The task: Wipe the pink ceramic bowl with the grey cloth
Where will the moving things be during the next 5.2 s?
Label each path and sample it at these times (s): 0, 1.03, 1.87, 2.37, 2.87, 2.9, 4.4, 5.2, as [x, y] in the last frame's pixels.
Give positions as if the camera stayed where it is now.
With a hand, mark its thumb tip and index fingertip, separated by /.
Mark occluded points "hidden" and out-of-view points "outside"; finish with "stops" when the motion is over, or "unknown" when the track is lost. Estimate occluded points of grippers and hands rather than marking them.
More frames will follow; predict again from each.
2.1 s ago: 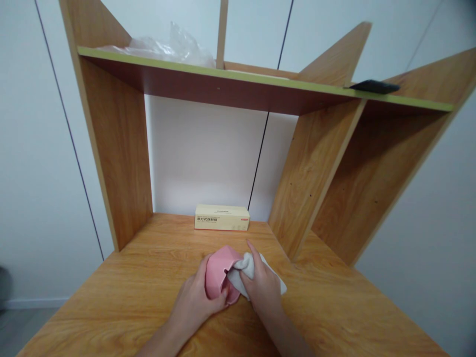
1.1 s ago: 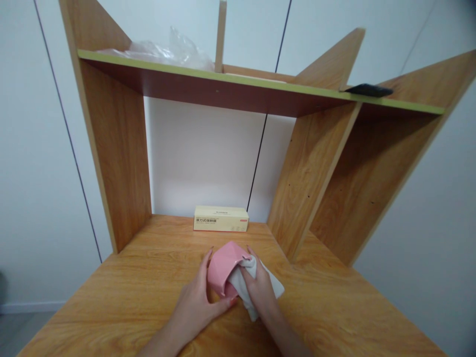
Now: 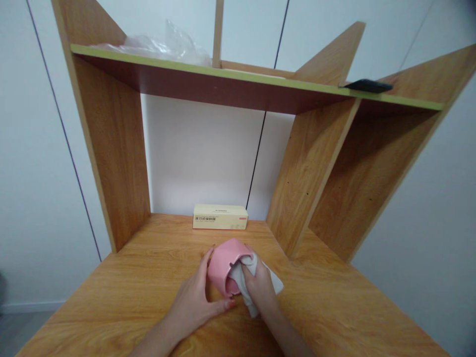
pink ceramic bowl: [228, 267] [217, 269] [203, 256] [234, 249] hidden hidden [264, 254] [264, 254]
grey cloth: [245, 278] [242, 271] [236, 319] [236, 319] [236, 319] [236, 319] [206, 236] [270, 319]
left hand: [230, 301]/[213, 250] [218, 284]/[209, 256] [198, 256]/[200, 265] [209, 262]/[216, 264] [215, 267]/[220, 279] [215, 267]/[220, 279] [176, 248]/[185, 245] [211, 280]/[217, 274]
right hand: [243, 263]/[242, 249] [241, 261]/[248, 246] [226, 257]/[230, 250] [245, 247]/[238, 249] unknown

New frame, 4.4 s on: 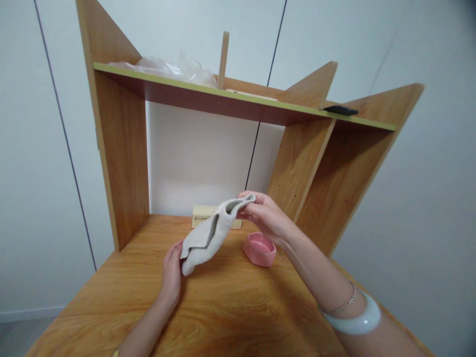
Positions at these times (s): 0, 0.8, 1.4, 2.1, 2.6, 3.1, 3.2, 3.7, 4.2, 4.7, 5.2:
grey cloth: [212, 232] [264, 302] [261, 299] [263, 302] [266, 301] [246, 290] [237, 288] [231, 289] [251, 293] [273, 292] [283, 286]
left hand: [181, 245]/[188, 243] [212, 273]/[218, 267] [219, 265]/[221, 266] [210, 278]/[215, 280] [245, 330]/[257, 314] [221, 296]/[234, 294] [211, 279]/[218, 278] [210, 266]/[210, 272] [209, 272]/[209, 279] [209, 271]/[211, 272] [210, 271]/[215, 260]
right hand: [238, 211]/[239, 206] [307, 294]/[294, 289] [303, 325]/[299, 330] [308, 331]/[312, 340] [302, 303]/[319, 313] [244, 251]/[245, 251] [229, 252]/[228, 250] [246, 262]/[251, 269] [267, 283]/[275, 288] [261, 256]/[258, 255] [214, 294]/[209, 271]

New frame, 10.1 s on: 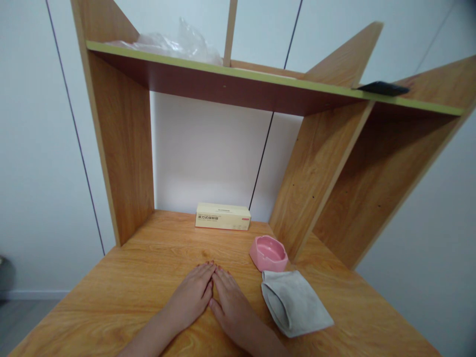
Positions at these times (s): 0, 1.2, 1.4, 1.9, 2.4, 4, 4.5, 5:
pink ceramic bowl: [269, 254] [269, 254] [269, 254] [269, 255] [246, 249] [179, 241] stops
grey cloth: [295, 301] [295, 301] [295, 301] [295, 301] [295, 301] [294, 288] [180, 279] [165, 288]
left hand: [208, 287]/[218, 269] [208, 287]/[218, 269] [208, 288]/[218, 270] [225, 310]/[239, 290] [225, 330]/[242, 297] [242, 354]/[268, 351] unknown
right hand: [214, 304]/[210, 274] [215, 304]/[209, 274] [215, 306]/[209, 274] [280, 245]/[282, 247] [260, 252]/[253, 258] [285, 304]/[273, 290] [159, 287]/[153, 279] [203, 262]/[206, 259]

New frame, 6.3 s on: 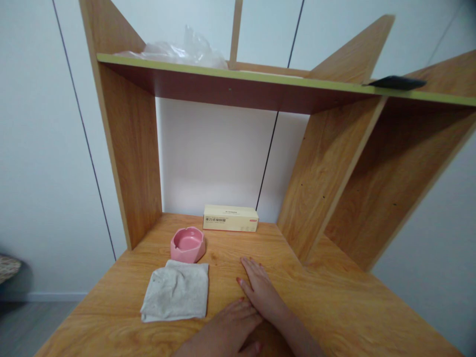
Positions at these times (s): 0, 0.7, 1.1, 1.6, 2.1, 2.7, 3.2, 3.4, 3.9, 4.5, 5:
left hand: [259, 356]/[276, 319] [257, 352]/[271, 319] [256, 350]/[271, 319] [254, 349]/[268, 316] stops

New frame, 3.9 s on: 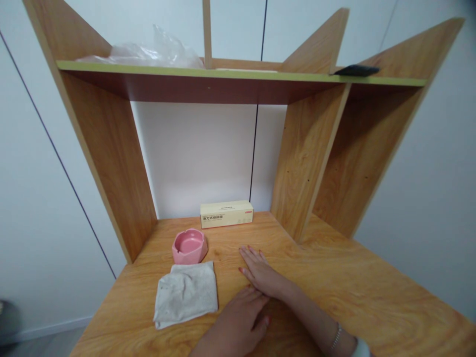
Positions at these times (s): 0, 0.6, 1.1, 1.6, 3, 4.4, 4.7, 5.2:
pink ceramic bowl: [190, 247] [190, 247] [190, 247] [190, 247] [189, 248] [226, 260] [226, 262] [238, 267]
grey cloth: [186, 294] [186, 294] [186, 294] [186, 294] [240, 274] [256, 246] [256, 251] [265, 252]
left hand: [268, 324]/[277, 297] [267, 326]/[278, 298] [267, 324]/[277, 299] [266, 326]/[277, 298] [184, 243]/[178, 243] [221, 258]/[211, 246] [226, 261]/[218, 242] [237, 274]/[229, 243]

